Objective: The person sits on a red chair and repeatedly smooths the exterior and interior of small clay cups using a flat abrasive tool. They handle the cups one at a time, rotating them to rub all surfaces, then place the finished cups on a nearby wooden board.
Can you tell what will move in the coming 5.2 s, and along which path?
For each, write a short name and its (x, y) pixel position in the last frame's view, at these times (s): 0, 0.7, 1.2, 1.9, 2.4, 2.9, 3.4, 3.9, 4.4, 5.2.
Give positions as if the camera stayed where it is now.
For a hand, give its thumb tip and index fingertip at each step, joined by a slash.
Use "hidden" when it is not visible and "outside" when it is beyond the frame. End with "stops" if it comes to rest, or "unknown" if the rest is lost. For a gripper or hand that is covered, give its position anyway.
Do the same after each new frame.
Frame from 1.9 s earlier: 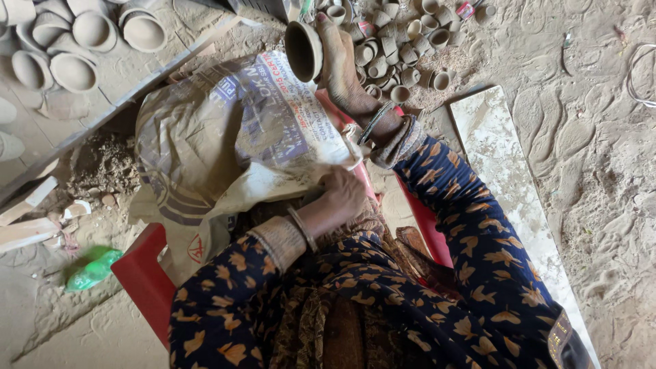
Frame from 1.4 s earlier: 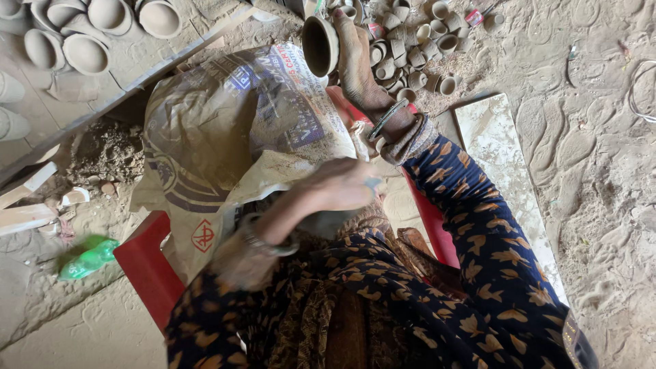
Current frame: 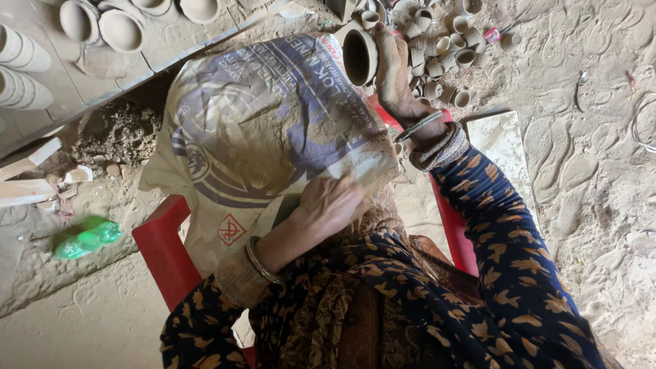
small ribbed clay cup: (360, 56) (361, 58) (359, 96) (341, 106) (340, 120) (339, 133) (330, 121) (356, 111) (349, 110) (337, 106)
piece of sandpaper: (288, 208) (330, 176) (270, 107) (308, 128) (341, 162) (335, 145) (311, 127) (267, 129) (335, 125) (325, 128)
left hand: (356, 199)/(342, 198) (377, 170)/(373, 171) (216, 57)/(190, 19) (306, 120)/(309, 98) (367, 164)/(383, 133) (331, 112)/(314, 81) (297, 87)/(309, 62) (248, 115)/(251, 89) (349, 139)/(350, 115) (338, 144)/(336, 118)
right hand: (386, 24)/(366, 47) (388, 29)/(365, 42) (367, 59)/(334, 86) (347, 100)/(327, 101) (373, 96)/(354, 119) (330, 123)/(329, 128) (331, 141)/(346, 140) (374, 75)/(341, 87) (354, 91)/(324, 104) (350, 74)/(334, 96)

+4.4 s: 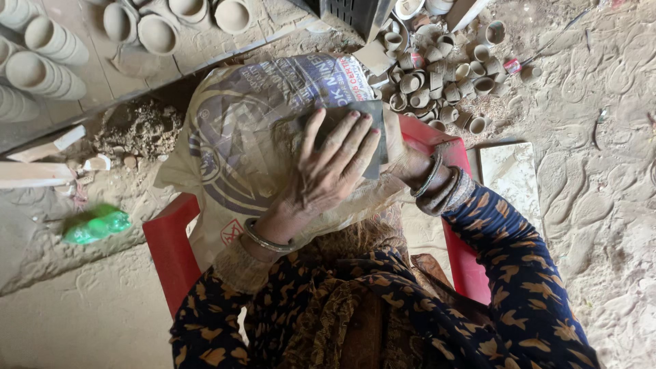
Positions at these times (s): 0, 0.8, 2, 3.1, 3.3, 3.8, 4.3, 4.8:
small ribbed clay cup: (364, 124) (353, 120) (357, 128) (377, 129) (382, 132) (384, 111) (347, 107) (321, 148)
piece of sandpaper: (355, 135) (343, 138) (352, 144) (298, 165) (316, 154) (272, 158) (289, 143) (306, 142)
left hand: (366, 150)/(370, 128) (354, 155)/(354, 129) (351, 161)/(354, 146) (306, 157)/(304, 139) (363, 161)/(361, 145) (261, 162)/(268, 150) (246, 139)/(249, 115) (280, 139)/(288, 116)
right hand: (372, 107)/(342, 117) (369, 90)/(352, 110) (374, 118)/(359, 110) (395, 97)/(362, 107) (364, 126)/(357, 114) (411, 82)/(373, 90) (333, 123)/(336, 87) (319, 163)/(314, 136)

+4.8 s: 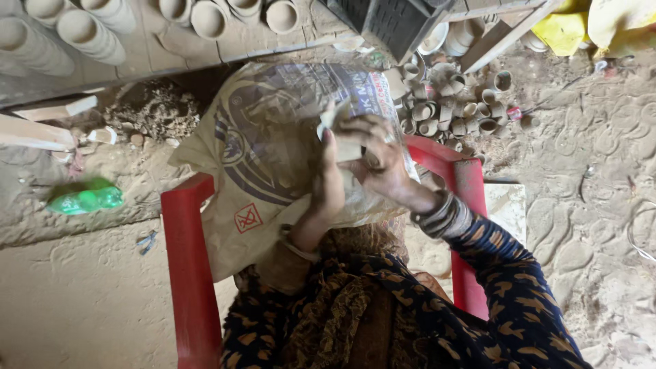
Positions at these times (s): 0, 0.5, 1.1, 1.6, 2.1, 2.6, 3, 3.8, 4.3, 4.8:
small ribbed clay cup: (351, 144) (361, 129) (356, 150) (353, 144) (352, 145) (345, 162) (355, 156) (357, 158) (347, 161) (350, 160)
piece of sandpaper: (333, 138) (347, 176) (332, 160) (332, 175) (322, 151) (322, 149) (335, 161) (336, 161) (331, 166) (329, 189)
left hand: (312, 130)/(319, 113) (314, 145)/(332, 139) (314, 146)/(324, 115) (318, 152)/(327, 117) (319, 152)/(327, 119) (320, 151)/(325, 120) (336, 155)/(332, 124) (349, 155)/(340, 129) (332, 151)/(344, 149) (308, 153)/(339, 150)
right hand: (344, 158)/(348, 129) (349, 161)/(369, 117) (360, 175)/(376, 113) (353, 185)/(368, 121) (361, 168)/(354, 148) (361, 179)/(351, 159) (359, 168)/(347, 156) (363, 169)/(349, 158) (366, 175)/(357, 163) (369, 180)/(359, 169)

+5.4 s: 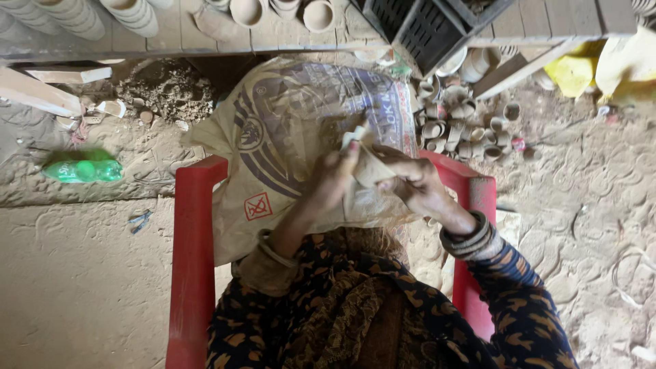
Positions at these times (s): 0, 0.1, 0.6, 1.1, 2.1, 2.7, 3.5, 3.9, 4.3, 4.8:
small ribbed clay cup: (372, 167) (377, 160) (384, 159) (399, 156) (396, 164) (382, 147) (389, 142) (407, 144) (425, 153) (420, 144)
piece of sandpaper: (354, 154) (359, 190) (366, 155) (371, 164) (362, 160) (344, 154) (351, 142) (380, 166) (394, 165) (393, 154)
left hand: (357, 152)/(377, 171) (349, 147)/(373, 146) (370, 153)/(373, 124) (381, 161)/(383, 128) (385, 158)/(391, 133) (332, 142)/(347, 139) (348, 151)/(350, 120) (384, 184)/(381, 153) (416, 172)/(418, 144) (426, 174)/(426, 142)
right hand: (382, 183)/(375, 173) (389, 184)/(385, 170) (388, 176)/(383, 164) (391, 169)/(375, 162) (384, 172)/(383, 170) (389, 168)/(385, 155) (414, 134)/(392, 124) (427, 129)/(400, 123) (422, 127)/(406, 133) (430, 128)/(403, 124)

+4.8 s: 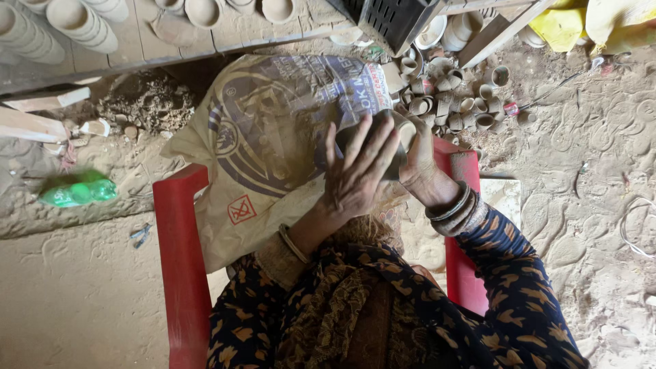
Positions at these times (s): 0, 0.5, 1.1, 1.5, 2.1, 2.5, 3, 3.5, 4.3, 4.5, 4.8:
small ribbed clay cup: (401, 133) (399, 136) (405, 125) (404, 126) (401, 138) (392, 144) (392, 139) (398, 130) (413, 130) (411, 124) (403, 133)
piece of sandpaper: (367, 149) (380, 173) (383, 155) (378, 149) (377, 163) (348, 120) (368, 167) (375, 163) (383, 145) (385, 153) (376, 157)
left hand: (404, 165)/(398, 132) (402, 176)/(396, 148) (401, 164)/(410, 135) (397, 163)/(406, 130) (396, 159)/(401, 135) (349, 145)/(348, 107) (372, 207)/(387, 168) (404, 172)/(402, 150) (394, 166)/(403, 138) (404, 163)/(412, 137) (410, 173)/(403, 137)
right hand: (408, 115)/(381, 115) (418, 119)/(391, 114) (416, 115)/(395, 111) (418, 120)/(392, 114) (412, 115)/(386, 116) (405, 118)/(380, 118) (409, 125)/(384, 121) (406, 114)/(385, 115) (418, 113)/(394, 114) (418, 114)/(393, 114) (411, 114)/(386, 114)

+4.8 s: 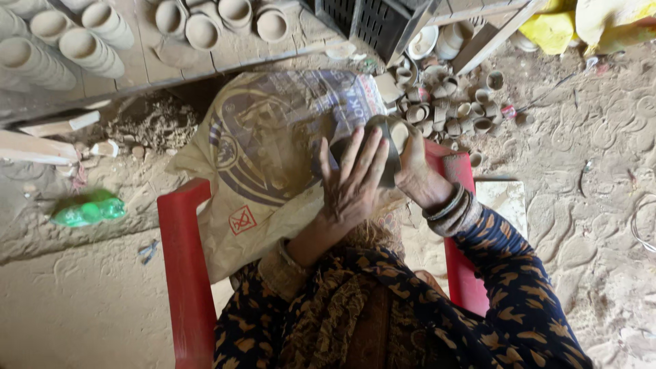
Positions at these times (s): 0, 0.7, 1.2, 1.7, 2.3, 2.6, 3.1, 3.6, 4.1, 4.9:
small ribbed clay cup: (391, 134) (388, 138) (395, 137) (398, 128) (351, 142) (344, 144) (362, 143) (362, 141) (343, 157) (350, 144)
piece of sandpaper: (361, 159) (317, 143) (307, 126) (356, 156) (327, 165) (313, 147) (338, 159) (336, 155) (325, 183) (340, 173)
left hand: (396, 172)/(385, 137) (309, 127)/(299, 98) (317, 130)/(305, 98) (361, 167)/(352, 141) (314, 154)/(336, 153) (308, 159)/(317, 127) (345, 160)/(341, 134) (349, 156)/(341, 135) (301, 161)/(326, 153) (344, 171)/(346, 144)
right hand: (397, 116)/(372, 117) (405, 118)/(380, 118) (409, 111)/(385, 111) (415, 107)/(392, 104) (361, 164)/(353, 143) (358, 167)/(352, 153) (362, 154)/(352, 143) (362, 151)/(349, 141) (351, 177)/(342, 157) (357, 165)/(346, 150)

